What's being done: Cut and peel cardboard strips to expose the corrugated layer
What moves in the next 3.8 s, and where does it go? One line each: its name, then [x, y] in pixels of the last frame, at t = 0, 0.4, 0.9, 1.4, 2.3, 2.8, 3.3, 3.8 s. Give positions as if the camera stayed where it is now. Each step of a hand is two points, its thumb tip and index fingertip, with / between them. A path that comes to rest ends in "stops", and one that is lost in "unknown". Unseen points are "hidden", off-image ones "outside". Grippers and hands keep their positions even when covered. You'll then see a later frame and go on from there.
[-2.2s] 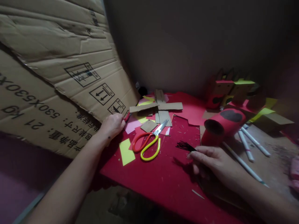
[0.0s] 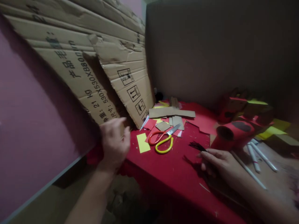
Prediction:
bundle of black yarn: [199, 147] [198, 146] [196, 145] [197, 145] [202, 143] [203, 145] [204, 147] [206, 143]
long wide cardboard strip: [161, 113] [162, 110] [168, 103] [166, 110] stops
right hand: [199, 152]/[200, 161] [199, 149]/[201, 160] [198, 151]/[202, 161] [199, 150]/[202, 160] [206, 146]/[205, 144] [207, 147]/[207, 152] [208, 148]/[209, 154] [272, 167]/[265, 164]

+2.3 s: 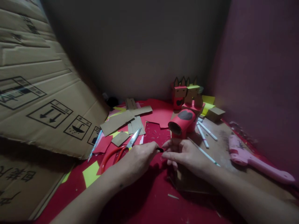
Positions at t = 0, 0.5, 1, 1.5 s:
left hand: [154, 152]/[156, 157] [159, 155]/[157, 159] [162, 156]/[166, 156] [160, 152]/[163, 154]
right hand: [163, 154]/[163, 149] [164, 153]/[166, 158] [166, 154]/[168, 160] [214, 153]/[209, 149]

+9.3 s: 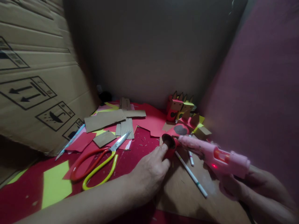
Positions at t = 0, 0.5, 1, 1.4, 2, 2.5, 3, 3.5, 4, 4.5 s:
bundle of black yarn: hidden hidden [167, 140] [169, 134] [173, 136] [173, 137] [174, 137] [170, 137] [170, 137] [161, 137]
red cardboard tube animal: [178, 134] [178, 134] [178, 134] [176, 138] [177, 139] stops
left hand: [166, 166]/[175, 163] [165, 166]/[168, 171] [163, 142]/[166, 144] [167, 133]/[170, 135] [172, 134]/[175, 136] [173, 134]/[172, 138] [173, 135]/[172, 139] [168, 139]/[172, 132] [168, 140]/[170, 139] [156, 133]/[157, 136]

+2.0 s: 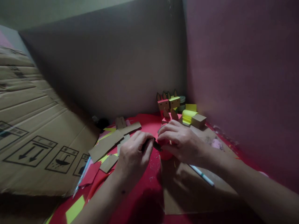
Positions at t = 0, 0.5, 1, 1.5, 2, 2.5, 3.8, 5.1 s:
left hand: [152, 141]/[155, 142] [153, 141]/[155, 143] [154, 141]/[156, 145] [152, 146]/[153, 139] [151, 147]/[153, 145] [142, 144]/[145, 146] [148, 153]/[150, 153] [150, 153]/[154, 153]
right hand: [161, 143]/[159, 144] [162, 143]/[160, 144] [162, 144]/[159, 143] [162, 147]/[156, 145] [162, 148]/[156, 145] [162, 148]/[155, 141] [161, 151]/[153, 145] [161, 153]/[152, 144]

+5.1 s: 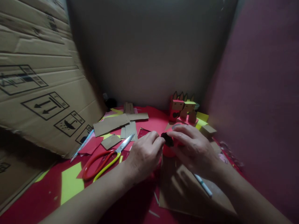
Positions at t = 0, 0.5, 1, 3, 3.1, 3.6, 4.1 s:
bundle of black yarn: [164, 136] [161, 138] [163, 138] [149, 120] [149, 120] hidden hidden
red cardboard tube animal: [176, 138] [175, 138] [175, 138] [170, 125] [164, 123] [161, 131] [161, 134]
left hand: [161, 144]/[163, 145] [157, 134]/[156, 137] [164, 142]/[166, 137] [166, 143]/[162, 136] [161, 140]/[159, 130] [160, 140]/[159, 129] [151, 142]/[153, 135]
right hand: [174, 147]/[169, 136] [178, 145]/[173, 132] [177, 146]/[170, 136] [191, 140]/[187, 123] [184, 141]/[182, 126] [167, 157]/[166, 148] [163, 157]/[162, 147]

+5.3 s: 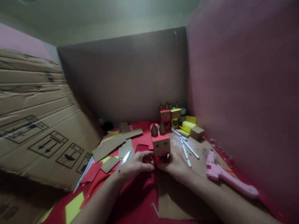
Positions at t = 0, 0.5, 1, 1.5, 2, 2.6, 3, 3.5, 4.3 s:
red cardboard tube animal: [160, 147] [171, 131] [174, 131] [174, 130] [167, 134] [163, 138] [163, 138] [162, 139] [154, 142]
red paper sheet: [145, 136] [149, 130] [145, 125] [134, 107] [123, 108] [107, 110] [105, 117] [109, 122] [116, 131]
left hand: [154, 167]/[159, 158] [150, 144]/[150, 141] [146, 138]/[145, 134] [124, 116]/[126, 120] unknown
right hand: [158, 164]/[157, 155] [165, 150]/[166, 146] [166, 147]/[168, 145] [166, 147]/[168, 145] [163, 154]/[163, 148] [161, 158]/[161, 152] [161, 158]/[161, 151] [160, 160]/[161, 154] [159, 162]/[155, 150]

